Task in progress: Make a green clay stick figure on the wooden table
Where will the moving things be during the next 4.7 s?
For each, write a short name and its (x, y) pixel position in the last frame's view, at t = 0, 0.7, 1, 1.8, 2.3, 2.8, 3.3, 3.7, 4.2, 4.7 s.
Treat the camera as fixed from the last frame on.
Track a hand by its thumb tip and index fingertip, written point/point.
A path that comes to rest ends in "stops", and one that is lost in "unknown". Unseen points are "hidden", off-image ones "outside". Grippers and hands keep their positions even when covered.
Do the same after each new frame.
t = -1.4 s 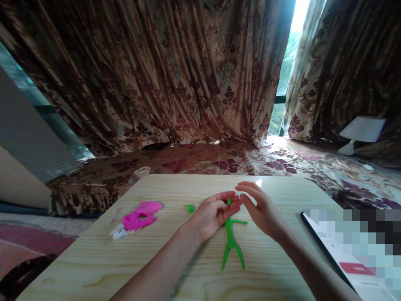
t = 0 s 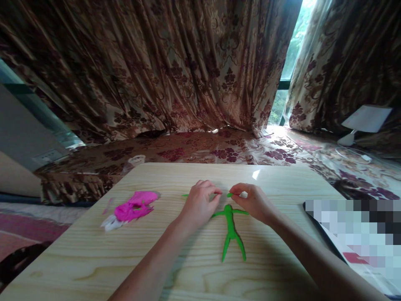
small green clay piece: (229, 195) (228, 201) (233, 196) (233, 203) (229, 198) (230, 197) stops
left hand: (220, 195)/(225, 195) (224, 204)/(226, 206) (224, 204)/(226, 205) (224, 203)/(226, 206) (226, 202)/(228, 196) (227, 200)/(230, 198) (227, 198)/(230, 197) (229, 199)/(228, 193) (225, 196)/(227, 198) (230, 197)/(232, 194)

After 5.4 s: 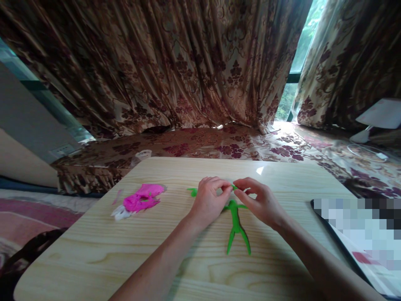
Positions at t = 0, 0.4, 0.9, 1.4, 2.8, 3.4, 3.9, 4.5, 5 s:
left hand: (230, 188)/(233, 189) (233, 190)/(234, 190) (233, 190)/(234, 189) (233, 188)/(234, 189) (234, 191)/(235, 195) (239, 195)/(237, 199) (237, 194)/(236, 199) (233, 187)/(234, 183) (233, 189)/(235, 187)
right hand: (238, 191)/(234, 185) (242, 188)/(237, 187) (239, 188)/(236, 189) (239, 189)/(236, 190) (239, 188)/(234, 185) (241, 188)/(235, 188) (242, 185)/(237, 185) (243, 186)/(239, 191) (241, 188)/(238, 190)

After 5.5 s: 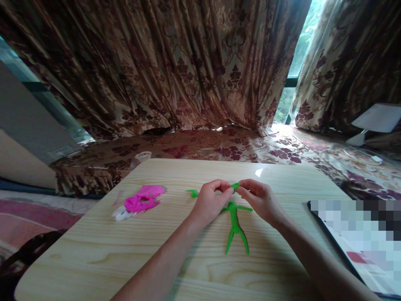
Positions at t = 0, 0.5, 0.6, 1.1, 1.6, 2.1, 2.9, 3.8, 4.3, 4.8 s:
left hand: (233, 189)/(233, 191) (232, 186)/(233, 187) (233, 187)/(234, 187) (236, 190)/(236, 189) (234, 191)/(234, 195) (233, 191)/(235, 194) (231, 187)/(233, 190) (225, 187)/(227, 191) (236, 211)/(233, 205) (232, 207)/(233, 200)
right hand: (238, 189)/(236, 190) (239, 188)/(237, 194) (238, 190)/(235, 194) (240, 189)/(236, 188) (242, 185)/(236, 187) (239, 189)/(237, 191) (244, 184)/(237, 181) (244, 188)/(240, 188) (240, 192)/(237, 193) (241, 195)/(238, 195)

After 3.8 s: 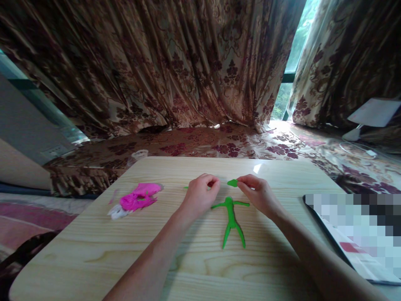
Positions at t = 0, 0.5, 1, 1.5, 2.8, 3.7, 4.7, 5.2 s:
small green clay piece: (232, 183) (230, 187) (233, 190) (230, 194) stops
left hand: (221, 183)/(223, 187) (232, 206)/(229, 201) (228, 203)/(229, 195) (226, 204)/(232, 190) (227, 200)/(227, 201) (224, 198)/(225, 202) stops
right hand: (240, 183)/(236, 184) (236, 187)/(233, 189) (237, 190)/(234, 191) (236, 195)/(232, 195) (235, 199)/(230, 197) (239, 198)/(236, 203) stops

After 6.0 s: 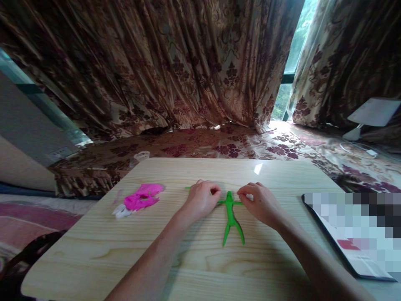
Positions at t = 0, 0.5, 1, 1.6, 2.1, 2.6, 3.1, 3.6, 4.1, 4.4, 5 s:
short green clay strip: (205, 187) (205, 187) (205, 187) (205, 187) (205, 187) (207, 187) (228, 184) (223, 189) (210, 187) hidden hidden
left hand: (221, 193)/(222, 196) (220, 217)/(219, 217) (227, 235)/(225, 237) (224, 240)/(231, 233) (194, 177)/(196, 174) (200, 180)/(206, 178) (219, 181)/(222, 182) (218, 183)/(223, 185) (213, 187)/(215, 184) (225, 194)/(227, 192) (227, 199)/(227, 198)
right hand: (242, 195)/(237, 197) (247, 196)/(244, 200) (244, 239)/(249, 241) (247, 237)/(238, 231) (249, 192)/(242, 192) (242, 190)/(235, 187) (236, 193)/(235, 175) (242, 189)/(233, 186) (236, 196)/(231, 191) stops

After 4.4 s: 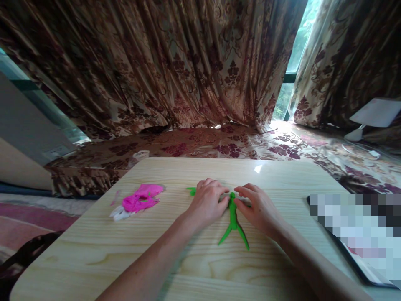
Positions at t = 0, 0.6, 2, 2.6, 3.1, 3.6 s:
right hand: (237, 200)/(234, 191) (239, 200)/(233, 191) (242, 200)/(233, 198) (247, 200)/(239, 200) (236, 200)/(235, 197) (238, 197)/(237, 194)

